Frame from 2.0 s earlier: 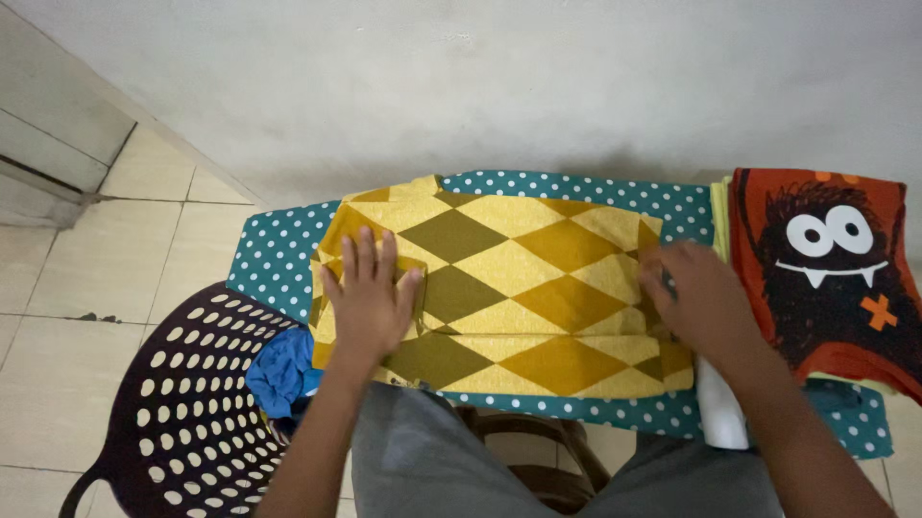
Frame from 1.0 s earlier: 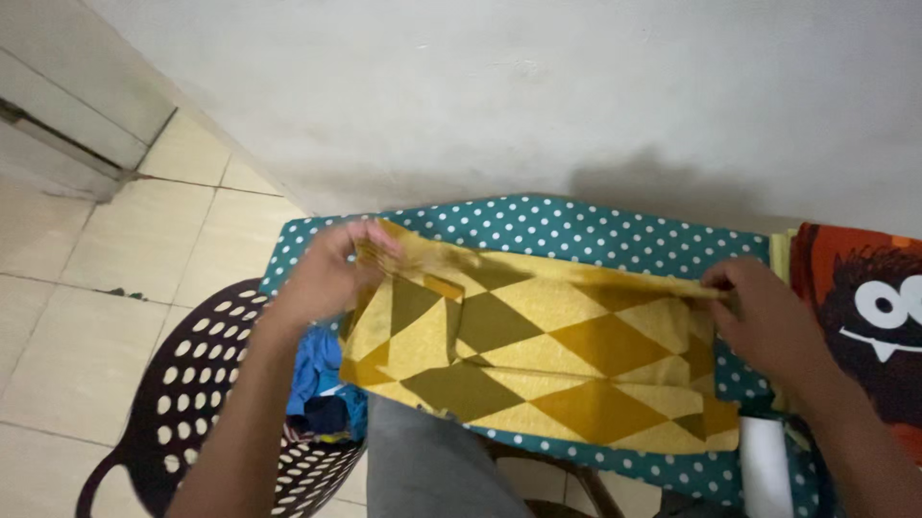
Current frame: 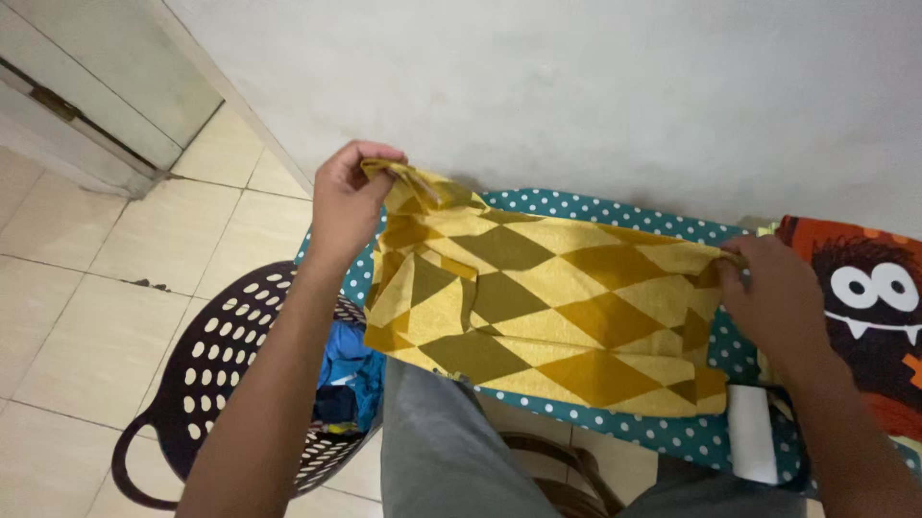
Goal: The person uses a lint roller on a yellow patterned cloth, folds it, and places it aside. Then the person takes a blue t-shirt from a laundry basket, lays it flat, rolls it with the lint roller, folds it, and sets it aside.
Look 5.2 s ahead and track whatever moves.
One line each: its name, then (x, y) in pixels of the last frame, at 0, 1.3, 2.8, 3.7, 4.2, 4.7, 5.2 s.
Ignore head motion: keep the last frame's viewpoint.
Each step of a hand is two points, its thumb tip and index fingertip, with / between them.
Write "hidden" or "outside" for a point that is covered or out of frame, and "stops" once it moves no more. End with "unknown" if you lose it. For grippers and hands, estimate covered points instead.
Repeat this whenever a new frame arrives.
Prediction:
yellow diamond-patterned shirt: (545, 305) (540, 275) (496, 271) (455, 258) (491, 274) (560, 285) (563, 293)
left hand: (389, 177)/(397, 160) (532, 314)/(527, 270) (592, 315)/(607, 283) (406, 304)/(369, 300) (502, 324)/(514, 283) (496, 212)/(487, 215) (497, 344)/(489, 334)
right hand: (723, 268)/(728, 250) (689, 296)/(728, 290) (623, 222)/(621, 207) (510, 301)/(525, 281) (590, 289)/(602, 267) (637, 277)/(645, 271) (618, 371)/(633, 355)

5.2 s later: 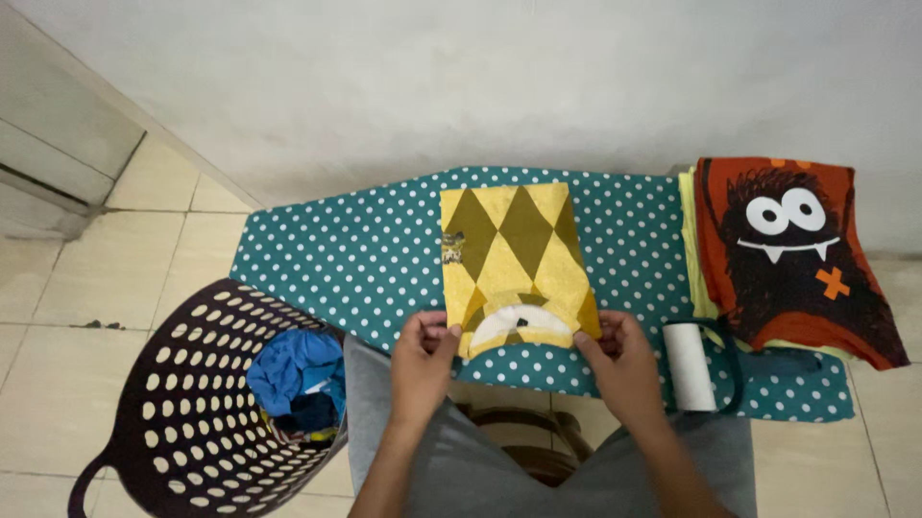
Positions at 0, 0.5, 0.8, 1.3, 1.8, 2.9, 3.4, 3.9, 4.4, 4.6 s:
yellow diamond-patterned shirt: (516, 266) (513, 261) (514, 240) (514, 240) (516, 258) (520, 263) (528, 262) (522, 283) (581, 239) (694, 138)
left hand: (457, 327)/(448, 318) (456, 325)/(447, 310) (501, 278)/(498, 252) (503, 234)/(469, 198) (451, 273)/(436, 258) (497, 254)/(457, 218) (484, 279)/(481, 278) (482, 290)/(496, 287) (520, 234)/(539, 240) (624, 120)/(643, 114)
right hand: (579, 335)/(592, 317) (591, 337)/(606, 311) (519, 290)/(521, 254) (527, 241)/(556, 203) (591, 254)/(596, 247) (549, 254)/(571, 211) (577, 276)/(573, 282) (594, 283)/(577, 289) (665, 225)/(645, 242) (818, 108)/(780, 124)

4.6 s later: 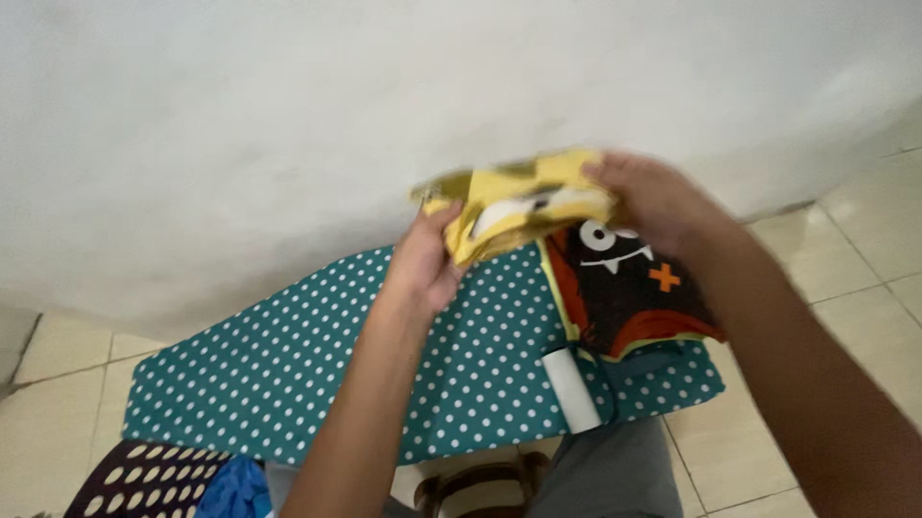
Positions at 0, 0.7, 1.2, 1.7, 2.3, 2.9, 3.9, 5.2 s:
yellow diamond-patterned shirt: (521, 199) (639, 261) (649, 239) (672, 275) stops
blue cartoon-print t-shirt: (233, 491) (233, 491) (233, 491) (233, 491) (233, 491) (233, 491) (189, 472) (377, 419)
lint roller with teal handle: (576, 388) (576, 388) (576, 388) (589, 375) (542, 378) hidden hidden (598, 439)
left hand: (455, 202)/(472, 191) (591, 288)/(584, 279) (618, 313)/(587, 285) (620, 392)/(570, 324) (492, 387)/(465, 353) (238, 488)/(237, 481) (214, 470)/(212, 456) (97, 437)/(96, 394)
right hand: (587, 163)/(575, 175) (711, 269)/(716, 264) (626, 298)/(628, 256) (653, 397)/(641, 356) (582, 409)/(564, 382) (225, 462)/(203, 455) (216, 473)/(203, 461) (409, 368)/(400, 349)

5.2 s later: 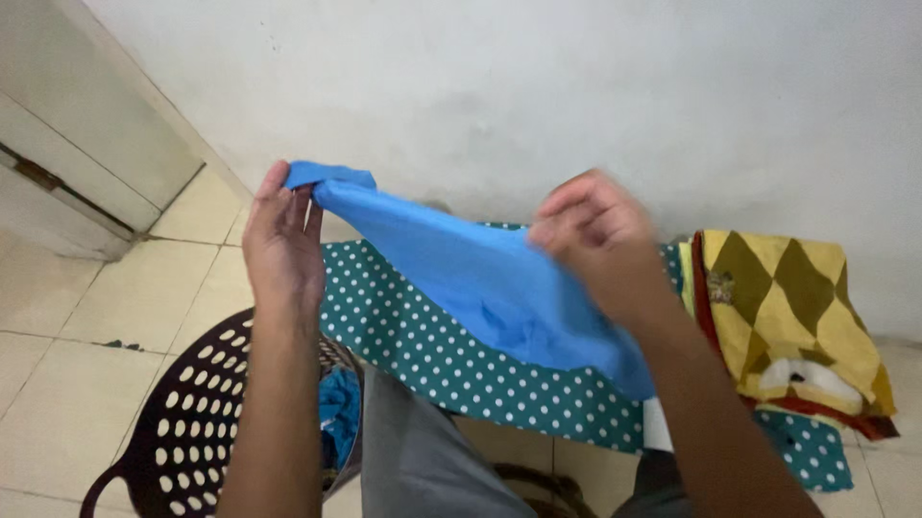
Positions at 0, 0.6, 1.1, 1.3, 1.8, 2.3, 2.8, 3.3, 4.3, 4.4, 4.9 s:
blue cartoon-print t-shirt: (483, 281) (471, 277) (466, 303) (486, 267) (502, 254) (544, 95) (512, 299) (509, 309) (498, 284) stops
lint roller with teal handle: (658, 426) (658, 426) (658, 426) (658, 426) (658, 426) (658, 426) (658, 426) (658, 426) (658, 426) (658, 426) (689, 340)
left hand: (284, 197)/(284, 170) (405, 267)/(374, 259) (398, 221)/(413, 222) (376, 189)/(391, 190) (439, 292)/(425, 295) (400, 5)/(427, 18) (400, 327)/(385, 340) (377, 232)/(364, 232) (477, 395)/(459, 399) (518, 365)/(512, 356) (626, 261)/(629, 228)
right hand: (550, 232)/(550, 213) (531, 333)/(551, 298) (536, 311)/(547, 286) (614, 227)/(620, 215) (570, 304)/(594, 297) (744, 35)/(738, 35) (624, 417)/(620, 401) (569, 311)/(581, 274) (633, 434)/(619, 415) (720, 424)/(714, 393) (706, 408)/(714, 403)

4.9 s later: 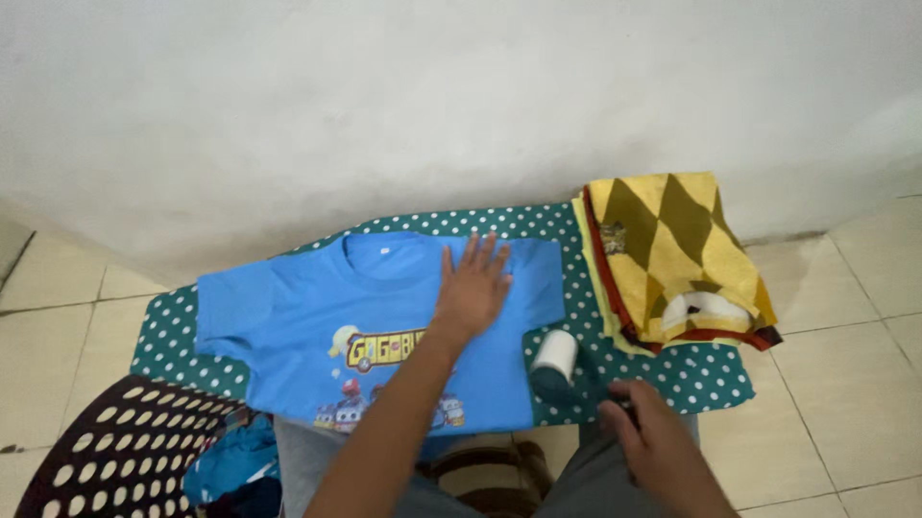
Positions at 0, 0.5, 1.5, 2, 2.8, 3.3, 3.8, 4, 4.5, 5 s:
lint roller with teal handle: (559, 366) (544, 271) (530, 288) (530, 282) (526, 246) (570, 325) (616, 309) (597, 294) (525, 234) (563, 208)
left hand: (509, 278)/(504, 245) (477, 256)/(469, 229) (472, 256)/(468, 230) (525, 367)/(531, 338) (468, 274)/(476, 244) (471, 276)/(477, 246) (517, 325)/(514, 285) (548, 351)/(548, 319) (553, 373)/(544, 340) (544, 374)/(537, 344)
right hand: (606, 403)/(614, 393) (537, 312)/(555, 312) (526, 326)/(542, 335) (529, 312)/(543, 321) (537, 270)/(538, 283) (589, 359)/(598, 368) (653, 354)/(631, 370) (630, 337)/(606, 347) (538, 265)/(535, 280) (560, 256)/(565, 263)

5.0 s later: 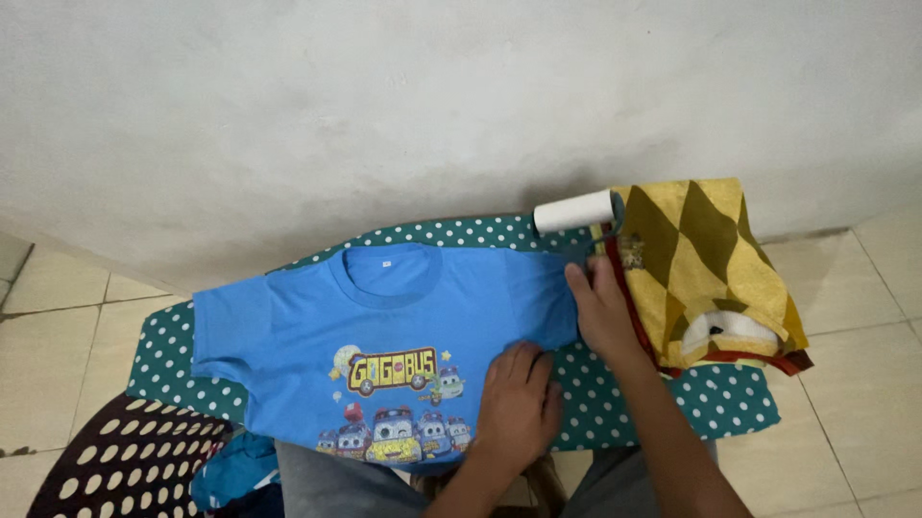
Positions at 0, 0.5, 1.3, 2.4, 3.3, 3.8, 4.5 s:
lint roller with teal handle: (576, 219) (489, 328) (506, 429) (425, 423) (460, 368) (482, 256) (485, 221)
left hand: (555, 391)/(548, 359) (501, 437)/(444, 390) (478, 457)/(427, 402) (351, 357)/(327, 320) (325, 324)/(287, 295) (361, 353)/(326, 320) (451, 428)/(405, 382)
right hand: (573, 267)/(577, 273) (505, 367)/(500, 382) (514, 485)/(513, 478) (440, 476)/(446, 469) (467, 411)/(470, 412) (483, 292)/(479, 294) (481, 239)/(474, 245)

